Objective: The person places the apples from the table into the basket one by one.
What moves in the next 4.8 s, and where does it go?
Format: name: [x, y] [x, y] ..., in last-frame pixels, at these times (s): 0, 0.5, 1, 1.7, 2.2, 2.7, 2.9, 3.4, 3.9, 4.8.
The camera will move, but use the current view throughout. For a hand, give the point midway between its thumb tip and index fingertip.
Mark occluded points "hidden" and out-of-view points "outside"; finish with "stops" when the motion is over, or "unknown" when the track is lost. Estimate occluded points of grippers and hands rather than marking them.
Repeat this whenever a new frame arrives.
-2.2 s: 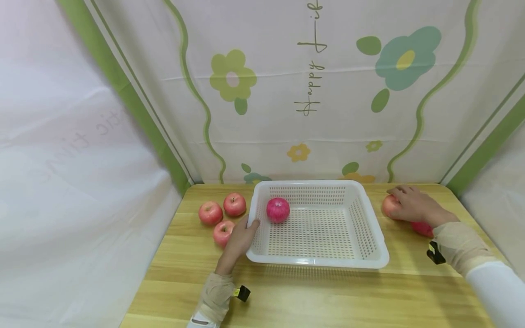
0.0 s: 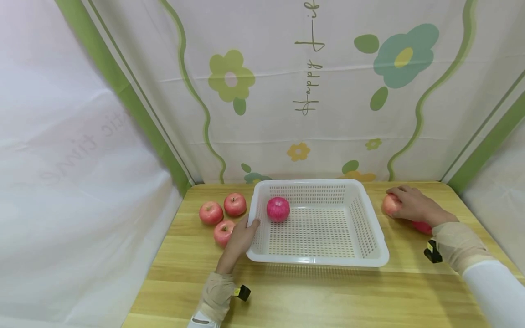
pale pink apple: [392, 204] [393, 203] [393, 200] [388, 196] [385, 193] [382, 190] [381, 190] [376, 189] [372, 187] [365, 186]
right hand: [392, 204] [392, 202] [392, 199] [387, 197] [384, 194] [382, 192] [380, 191] [376, 189] [372, 187] [363, 186]

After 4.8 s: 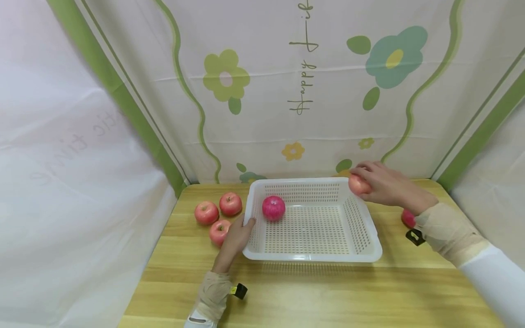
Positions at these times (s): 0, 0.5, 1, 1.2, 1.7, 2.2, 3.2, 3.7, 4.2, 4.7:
pale pink apple: [358, 184] [349, 186] [343, 188] [340, 188] [334, 191] [329, 191] [317, 196] [311, 197] [308, 199] [305, 201]
right hand: [356, 184] [348, 186] [342, 188] [339, 190] [333, 192] [327, 193] [314, 197] [309, 199] [305, 201] [302, 203]

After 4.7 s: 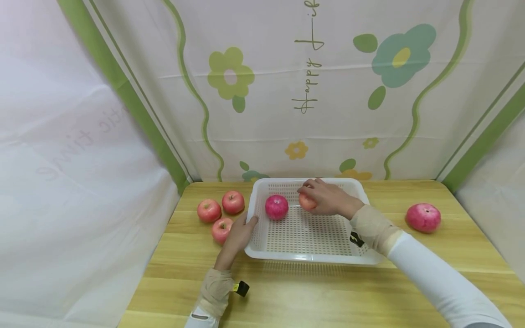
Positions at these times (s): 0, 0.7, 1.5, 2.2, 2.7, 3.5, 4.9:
pale pink apple: [308, 200] [304, 205] stops
right hand: [305, 203] [301, 207] [297, 211] [297, 211] [297, 211] [298, 210] [311, 203]

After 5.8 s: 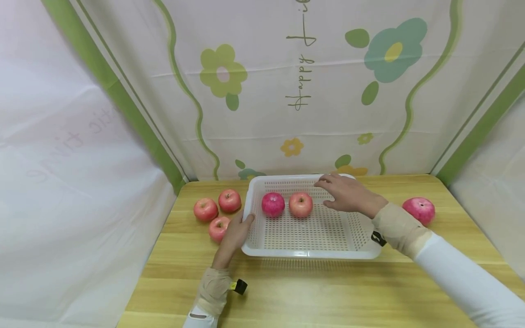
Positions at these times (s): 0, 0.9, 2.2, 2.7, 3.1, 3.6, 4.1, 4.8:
right hand: [321, 196] [335, 194] [364, 192] [378, 192] [389, 195] [401, 199] [406, 203] [414, 207]

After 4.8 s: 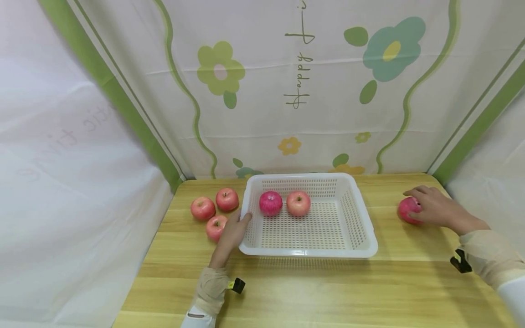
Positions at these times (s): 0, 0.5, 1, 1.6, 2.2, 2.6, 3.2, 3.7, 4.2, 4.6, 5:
deep pink apple: [412, 210] [411, 210] [410, 210] [409, 210] [410, 210] [410, 210] [410, 207] [410, 205] [410, 204] [409, 203] [405, 202]

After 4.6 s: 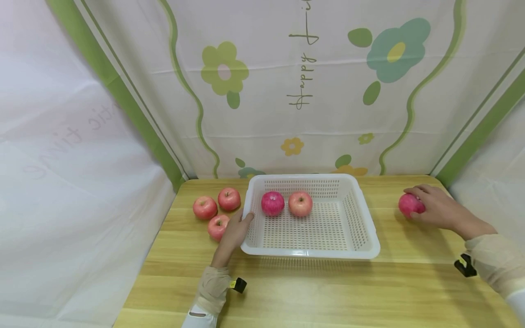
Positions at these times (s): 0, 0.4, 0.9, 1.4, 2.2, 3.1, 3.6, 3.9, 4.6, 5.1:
deep pink apple: [412, 205] [407, 204] [402, 202] [398, 202] [391, 200] [381, 198] [377, 198] [373, 198] [361, 197] [351, 198]
right hand: [410, 206] [405, 205] [400, 204] [397, 204] [389, 200] [379, 198] [375, 199] [371, 200] [359, 199] [349, 198]

